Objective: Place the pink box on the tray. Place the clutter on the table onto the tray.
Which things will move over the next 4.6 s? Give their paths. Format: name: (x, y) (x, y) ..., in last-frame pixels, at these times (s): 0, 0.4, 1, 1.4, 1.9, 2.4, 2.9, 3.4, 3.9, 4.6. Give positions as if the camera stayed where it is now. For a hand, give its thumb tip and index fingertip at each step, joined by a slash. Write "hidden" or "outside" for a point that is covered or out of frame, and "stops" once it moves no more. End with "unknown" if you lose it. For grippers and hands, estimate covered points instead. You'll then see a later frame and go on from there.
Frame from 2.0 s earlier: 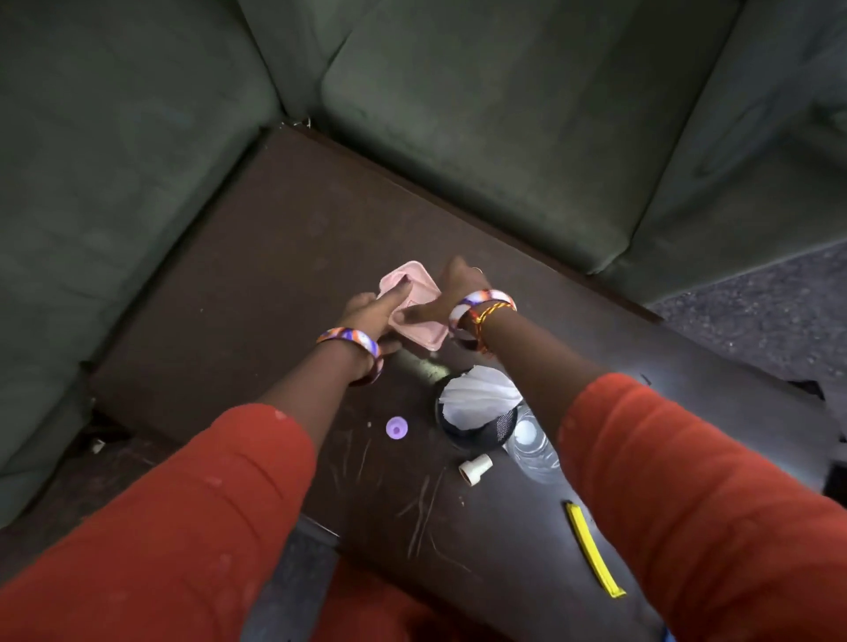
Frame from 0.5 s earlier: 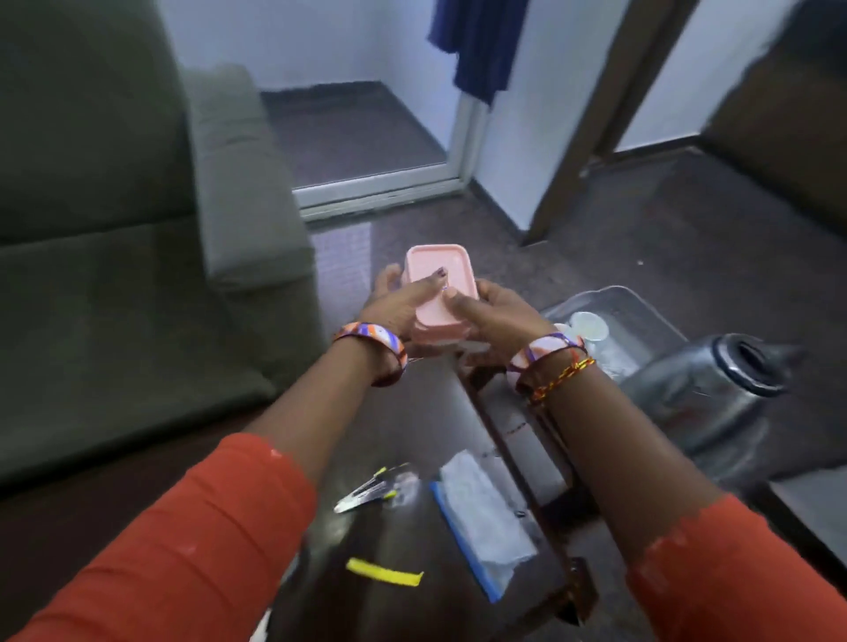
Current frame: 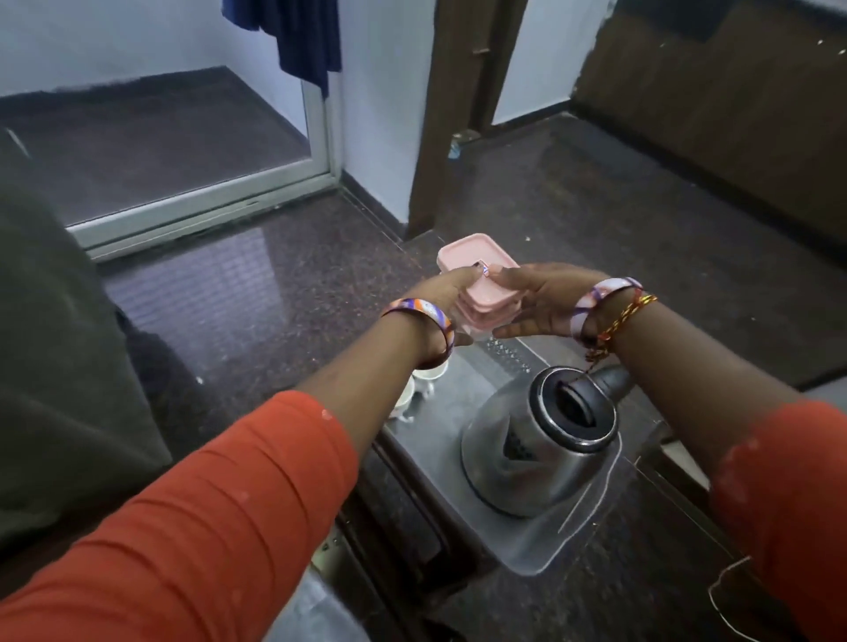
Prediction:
pink lidded box: (480, 278) (485, 329) (462, 329) stops
small purple cap: outside outside outside outside outside outside outside outside (337, 479) (422, 414)
small cream cap: outside outside outside outside outside outside outside (272, 608) (399, 467) (431, 444)
left hand: (483, 271)/(491, 284) (496, 333)/(507, 329) (486, 361)/(494, 348) (447, 341)/(457, 338) (105, 508)/(110, 515) outside outside outside (347, 485)/(356, 475) (427, 419)/(425, 400)
right hand: (486, 275)/(479, 288) (495, 335)/(499, 345) (485, 348)/(489, 347) (468, 311)/(464, 314) (195, 511)/(177, 513) outside outside outside (395, 474)/(395, 457) (435, 443)/(433, 435)

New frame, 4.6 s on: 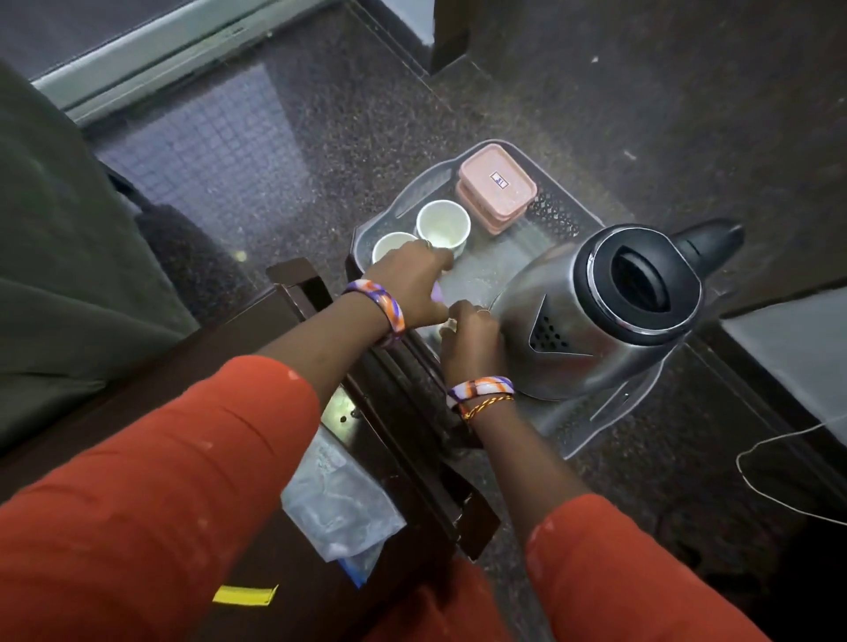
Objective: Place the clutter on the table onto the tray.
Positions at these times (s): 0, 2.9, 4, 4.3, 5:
small purple cap: (437, 291) hidden (419, 311) stops
blue stapler: hidden (76, 503) (402, 244) (410, 250) (437, 257)
white and yellow stapler: hidden (182, 479) hidden hidden (514, 250)
left hand: (442, 296)/(440, 273) (53, 528)/(47, 506) (405, 252)/(381, 236) (427, 248)/(402, 249) (422, 259)/(419, 246)
right hand: (453, 324)/(451, 314) (150, 506)/(173, 482) unknown

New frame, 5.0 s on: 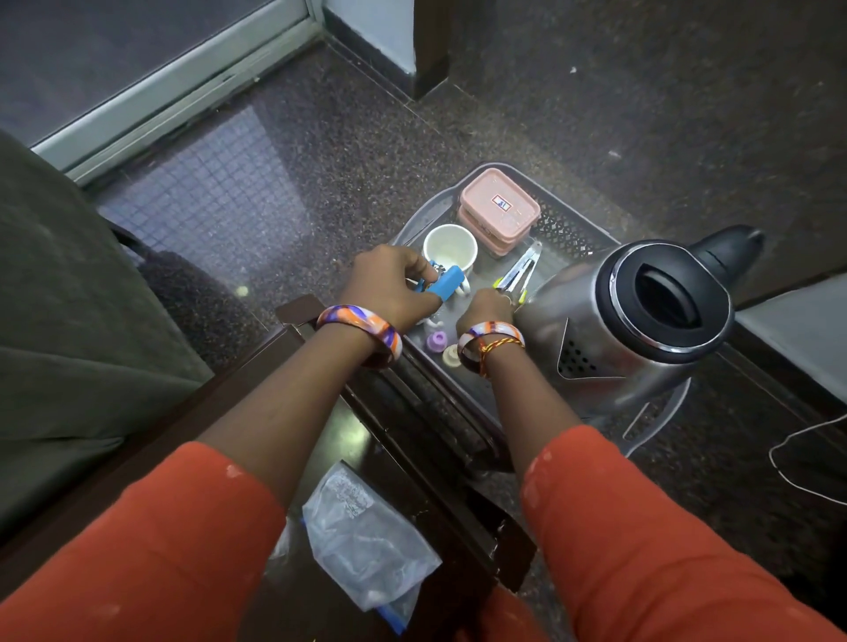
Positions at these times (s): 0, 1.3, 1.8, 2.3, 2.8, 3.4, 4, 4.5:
blue stapler: (446, 283) hidden hidden (482, 293) stops
yellow sealing clip: outside outside outside outside outside (425, 405) (498, 384) (505, 392)
clear zip bag with blue seal: (369, 543) (369, 543) (369, 543) (369, 543) (369, 543) (369, 543) (366, 548) (345, 544)
left hand: (435, 290)/(430, 277) (355, 307)/(370, 302) (337, 331)/(354, 326) (250, 495)/(256, 479) outside/(266, 641) (370, 414)/(384, 396) (355, 520)/(338, 529) (349, 521)/(344, 512)

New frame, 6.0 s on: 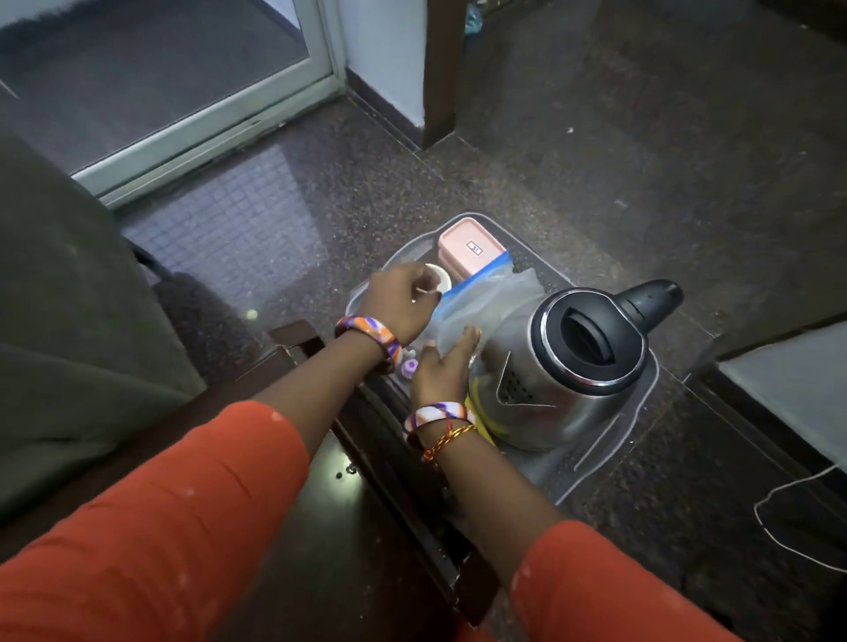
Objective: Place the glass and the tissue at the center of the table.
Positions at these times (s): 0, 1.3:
clear zip bag with blue seal: (482, 303) outside
left hand: (430, 293)/(431, 285) outside
right hand: (432, 344)/(470, 327) outside

